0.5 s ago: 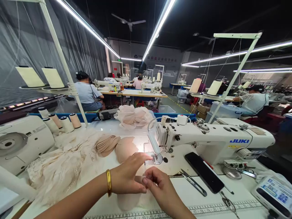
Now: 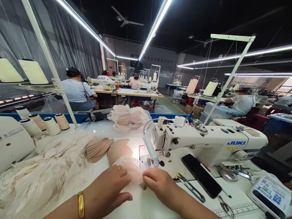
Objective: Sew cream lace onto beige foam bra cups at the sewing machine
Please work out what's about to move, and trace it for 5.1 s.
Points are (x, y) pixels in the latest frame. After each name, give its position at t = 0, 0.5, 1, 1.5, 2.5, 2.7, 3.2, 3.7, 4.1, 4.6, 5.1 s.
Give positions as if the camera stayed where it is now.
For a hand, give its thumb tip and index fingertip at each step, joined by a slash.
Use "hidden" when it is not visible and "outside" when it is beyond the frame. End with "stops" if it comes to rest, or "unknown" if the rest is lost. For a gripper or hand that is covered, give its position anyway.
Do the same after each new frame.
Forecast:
cream lace piece: (131, 172) (139, 167) (138, 166) (144, 164) (144, 162) (143, 162) (132, 175) (137, 203) (138, 196) (142, 194) (158, 192)
beige foam bra cup: (132, 173) (140, 169) (140, 169) (145, 168) (146, 167) (146, 168) (138, 175) (142, 202) (143, 197) (146, 194) (156, 193)
left hand: (127, 183)/(127, 186) (140, 175)/(142, 182) (146, 175)/(147, 179) (149, 168)/(149, 171) (147, 164)/(148, 167) (147, 163)/(147, 165) outside/(154, 212) (138, 206)/(144, 182) (133, 179)/(138, 176) unknown
right hand: (146, 178)/(144, 184) (158, 172)/(152, 177) (159, 177)/(151, 182) (160, 173)/(151, 174) (159, 171)/(151, 170) (159, 171)/(150, 169) (147, 177)/(149, 167) (155, 186)/(146, 174) (149, 196)/(152, 171) (150, 191)/(155, 170) (155, 190)/(149, 179)

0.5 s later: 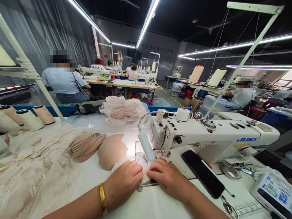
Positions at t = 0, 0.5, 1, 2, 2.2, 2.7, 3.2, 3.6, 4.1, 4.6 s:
cream lace piece: (133, 167) (132, 167) (139, 164) (139, 161) (139, 162) (125, 178) (130, 217) (131, 206) (136, 200) (155, 201)
beige foam bra cup: (135, 170) (134, 169) (140, 167) (142, 167) (141, 167) (132, 178) (135, 215) (137, 205) (141, 200) (153, 202)
left hand: (135, 176)/(137, 184) (141, 176)/(143, 180) (145, 168)/(144, 171) (143, 163)/(144, 166) (142, 162)/(143, 164) outside outside/(138, 190) (123, 191)/(131, 181) unknown
right hand: (154, 173)/(148, 178) (156, 178)/(147, 184) (157, 173)/(147, 175) (156, 171)/(147, 169) (156, 170)/(147, 168) (141, 182)/(145, 168) (151, 196)/(141, 177) (143, 208)/(148, 172) (145, 201)/(151, 171) (151, 195)/(144, 184)

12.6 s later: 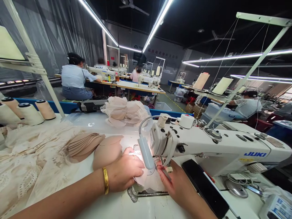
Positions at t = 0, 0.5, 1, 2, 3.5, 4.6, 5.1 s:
cream lace piece: (148, 175) (144, 170) (140, 164) (136, 152) stops
beige foam bra cup: (149, 177) (145, 171) (140, 164) (139, 152) stops
cream lace piece: hidden hidden hidden (81, 202) outside outside (118, 174)
beige foam bra cup: hidden hidden hidden (79, 152) (84, 148) outside (121, 184)
left hand: (132, 177)/(137, 179) (139, 184)/(135, 188) (143, 179)/(139, 183) outside (86, 141)/(88, 136) (111, 204)/(108, 194) (121, 195)/(122, 202)
right hand: (161, 169)/(157, 168) (157, 182)/(152, 186) (155, 178)/(149, 179) (138, 210)/(130, 213) (123, 188)/(124, 187) (126, 201)/(128, 187) (138, 188)/(137, 196)

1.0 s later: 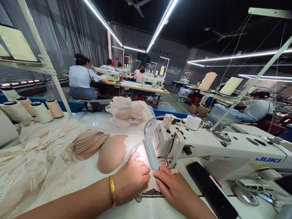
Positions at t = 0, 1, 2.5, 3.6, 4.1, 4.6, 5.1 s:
cream lace piece: (144, 164) (140, 152) stops
beige foam bra cup: (145, 164) (143, 151) stops
cream lace piece: hidden (87, 198) outside outside (123, 173) (127, 180) (127, 178)
beige foam bra cup: hidden (86, 149) (91, 146) outside (126, 183) (133, 181) (134, 180)
left hand: (147, 179)/(143, 183) outside (92, 139)/(95, 135) (116, 202)/(114, 192) (125, 193)/(126, 201) (136, 184)/(136, 191) (139, 186)/(143, 188)
right hand: (160, 179)/(153, 180) (143, 209)/(134, 212) (128, 187)/(128, 186) (131, 200)/(134, 187) (142, 188)/(141, 195) (154, 187)/(145, 191) (156, 188)/(145, 190)

